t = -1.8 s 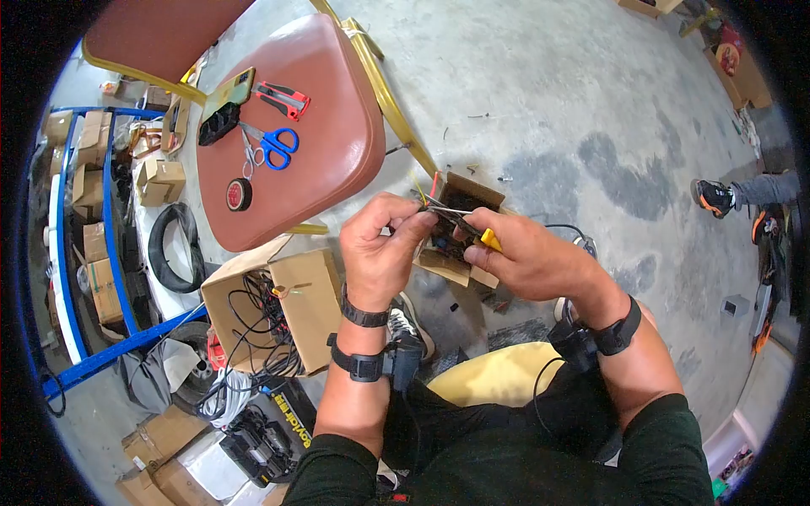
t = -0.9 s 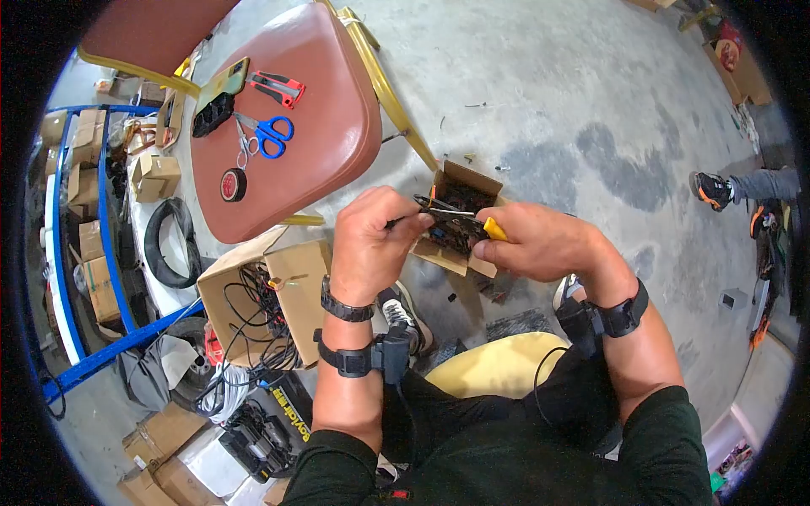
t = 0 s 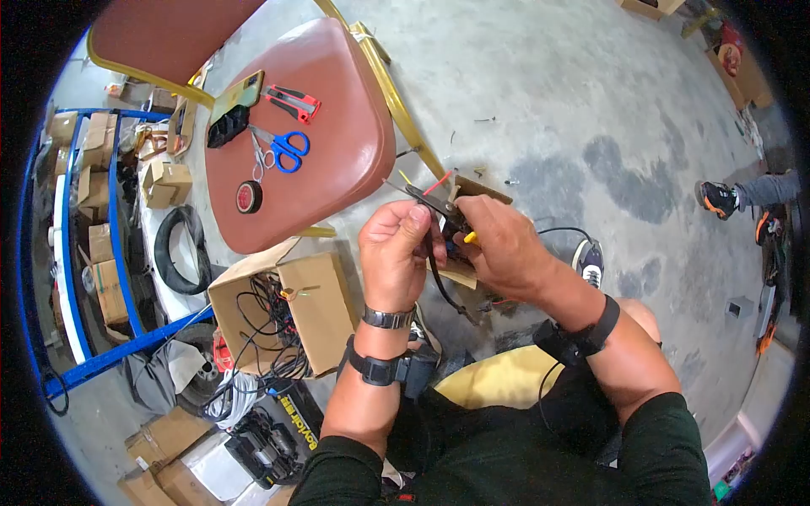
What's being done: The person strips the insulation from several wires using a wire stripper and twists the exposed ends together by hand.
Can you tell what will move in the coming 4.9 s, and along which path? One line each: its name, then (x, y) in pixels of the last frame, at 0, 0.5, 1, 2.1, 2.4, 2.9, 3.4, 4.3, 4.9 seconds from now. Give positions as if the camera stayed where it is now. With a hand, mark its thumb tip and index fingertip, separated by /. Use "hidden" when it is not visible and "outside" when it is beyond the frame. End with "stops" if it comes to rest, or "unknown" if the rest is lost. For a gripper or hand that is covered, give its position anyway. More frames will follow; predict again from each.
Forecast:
yellow-handled wire stripper: (453, 219) (457, 220) (462, 221) (463, 221) (467, 231) (467, 230) (469, 225) (473, 221) (466, 231)
black multi-core cable: (429, 247) (429, 250) (436, 209) (429, 221) (431, 238) (423, 239) (420, 236) (415, 245) (405, 266)
left hand: (415, 206)/(424, 213) (428, 207)/(427, 211) (435, 209)/(430, 212) (443, 223)/(429, 215) (456, 235)/(437, 216) (463, 239)/(430, 219) (463, 229)/(430, 233) (461, 223)/(420, 257) (438, 237)/(409, 283)
right hand: (470, 238)/(466, 213) (451, 249)/(448, 235) (460, 250)/(452, 239) (474, 242)/(476, 214) (477, 241)/(483, 220) (482, 243)/(475, 216) (480, 246)/(476, 210) (478, 247)/(478, 209) (478, 254)/(479, 227)

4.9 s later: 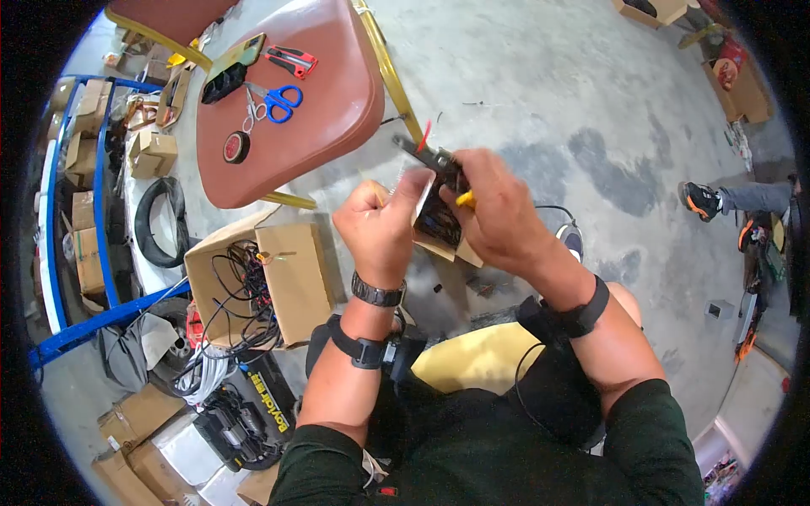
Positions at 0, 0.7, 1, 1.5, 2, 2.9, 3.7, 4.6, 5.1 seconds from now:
yellow-handled wire stripper: (448, 172) (474, 198) (464, 202) (466, 199) (468, 213) (476, 221) (465, 187) (459, 171) (459, 164)
black multi-core cable: (386, 200) (356, 192) (351, 187) (349, 152) (428, 191) (432, 187) (361, 160) (385, 149) (398, 147)
left hand: (421, 170)/(389, 220) (328, 160)/(343, 146) (328, 158)/(329, 144) (351, 156)/(352, 144) (423, 194)/(435, 189) (429, 191)/(436, 188) (375, 158)/(368, 146) (398, 149)/(389, 140) (418, 146)/(409, 138)
right hand: (459, 197)/(461, 167) (487, 215)/(486, 198) (478, 218)/(482, 206) (477, 218)/(471, 196) (496, 224)/(482, 213) (504, 231)/(497, 224) (469, 213)/(466, 198) (458, 196)/(459, 189) (456, 188)/(457, 178)

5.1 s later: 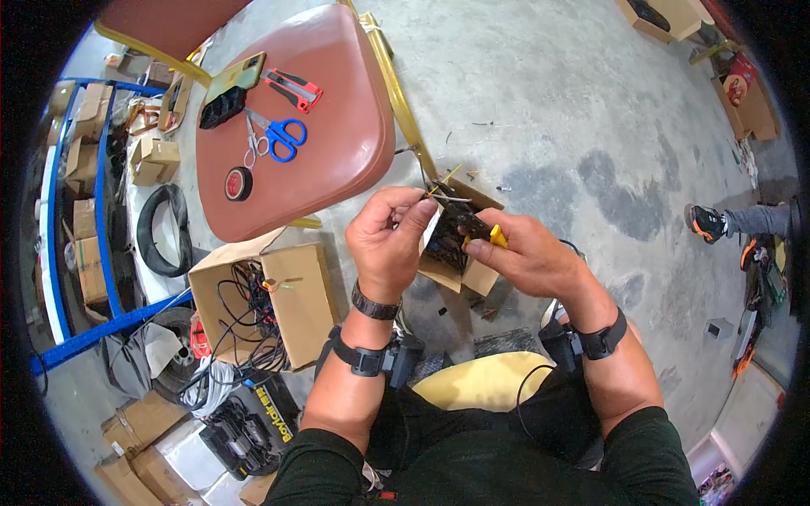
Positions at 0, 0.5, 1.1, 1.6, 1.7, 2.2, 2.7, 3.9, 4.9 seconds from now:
left hand: (432, 206)/(423, 198) (434, 204)/(425, 196) (434, 207)/(423, 194) (435, 207)/(423, 194) (433, 204)/(422, 196) (432, 203)/(423, 199) (444, 211)/(419, 201) (448, 211)/(416, 208) (453, 208)/(416, 213)

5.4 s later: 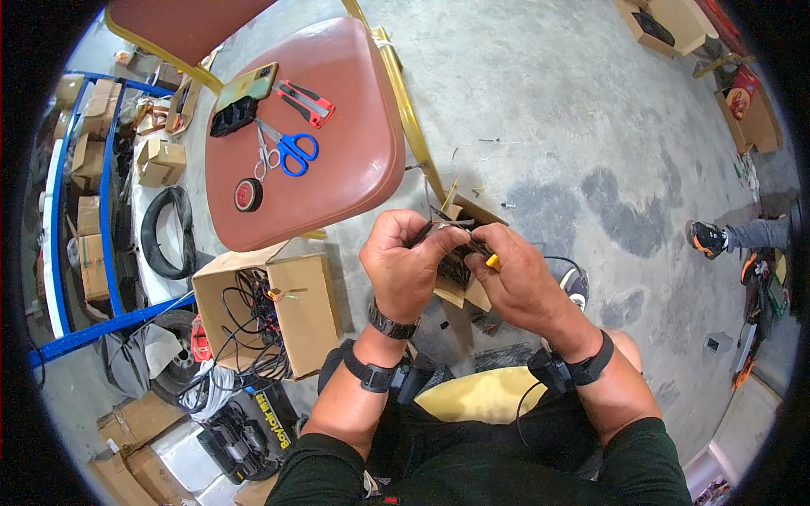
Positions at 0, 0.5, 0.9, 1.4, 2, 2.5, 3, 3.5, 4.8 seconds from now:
left hand: (461, 231)/(425, 237) (458, 233)/(429, 234) (433, 225)/(422, 220) (440, 225)/(429, 221) (443, 227)/(434, 221) (443, 227)/(434, 221) (440, 227)/(432, 221) (440, 225)/(431, 223) (453, 230)/(426, 239)

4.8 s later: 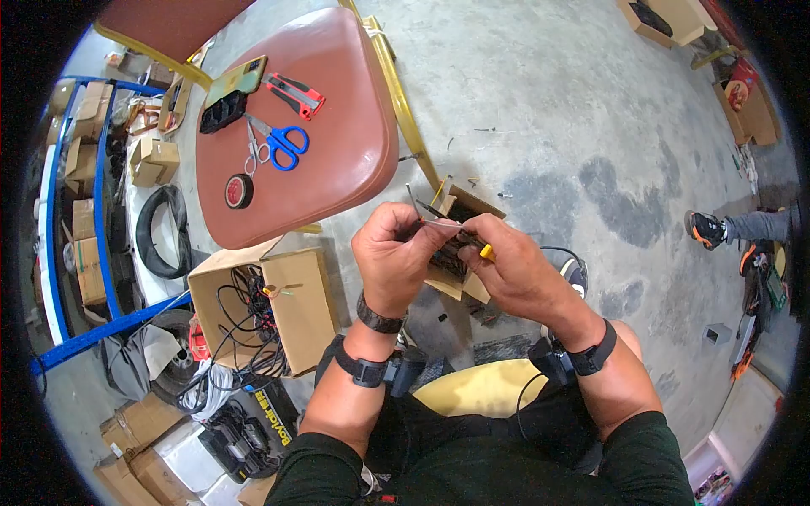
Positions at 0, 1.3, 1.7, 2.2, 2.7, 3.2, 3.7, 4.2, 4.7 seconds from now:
yellow-handled wire stripper: (468, 239) (462, 286) (467, 284) (489, 280) (478, 288) (531, 236) (503, 249) (497, 258) (593, 208)
black multi-core cable: (411, 229) (402, 312) (404, 309) (371, 283) (388, 280) (412, 265) (437, 279) (456, 297) (477, 266)
left hand: (449, 222)/(421, 232) (444, 291)/(414, 316) (445, 280)/(414, 320) (403, 256)/(402, 257) (426, 261)/(429, 260) (440, 261)/(439, 259) (455, 277)/(456, 254) (480, 296)/(479, 278) (463, 287)/(455, 280)
right hand: (464, 255)/(470, 239) (463, 309)/(469, 288) (468, 302)/(470, 283) (495, 298)/(502, 286) (491, 304)/(491, 285) (537, 256)/(537, 236) (475, 290)/(482, 269) (478, 288)/(475, 272) (552, 231)/(556, 206)

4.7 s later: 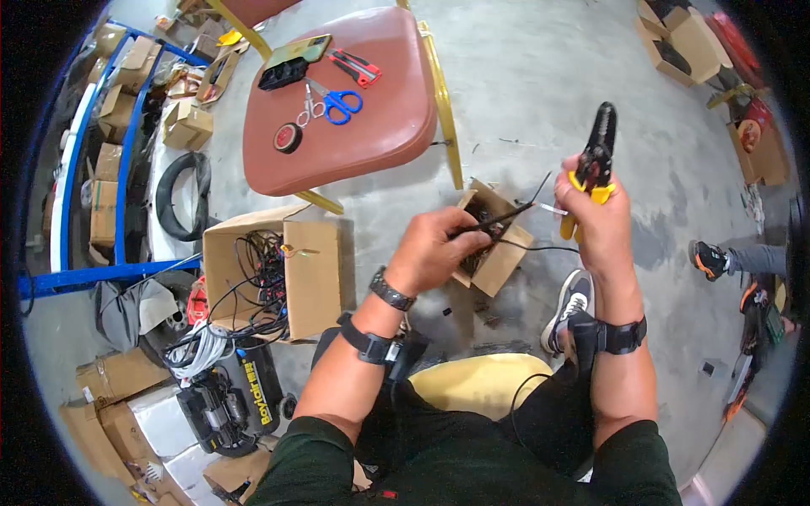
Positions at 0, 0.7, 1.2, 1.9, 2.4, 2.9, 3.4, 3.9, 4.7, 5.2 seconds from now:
yellow-handled wire stripper: (595, 167) (634, 162) (590, 151) (593, 132) (616, 128) (633, 141) (641, 161) (605, 188) (642, 171) (557, 191)
black multi-core cable: (496, 221) (456, 133) (383, 103) (552, 161) (544, 157) (562, 172) (542, 192) (503, 215) (531, 202) (468, 208)
left hand: (482, 238)/(475, 234) (427, 189)/(428, 191) (380, 154)/(390, 151) (491, 204)/(494, 199) (478, 192)/(485, 183) (485, 222)/(489, 204) (465, 223)/(465, 215) (437, 216)/(431, 216) (463, 235)/(461, 231) (422, 202)/(419, 204)
right hand: (562, 183)/(566, 166) (629, 154)/(614, 151) (583, 149)/(569, 150) (579, 130)/(572, 128) (608, 122)/(598, 120) (625, 134)/(616, 130) (640, 151)/(624, 146) (594, 190)/(581, 177) (644, 161)/(626, 154) (547, 199)/(526, 193)

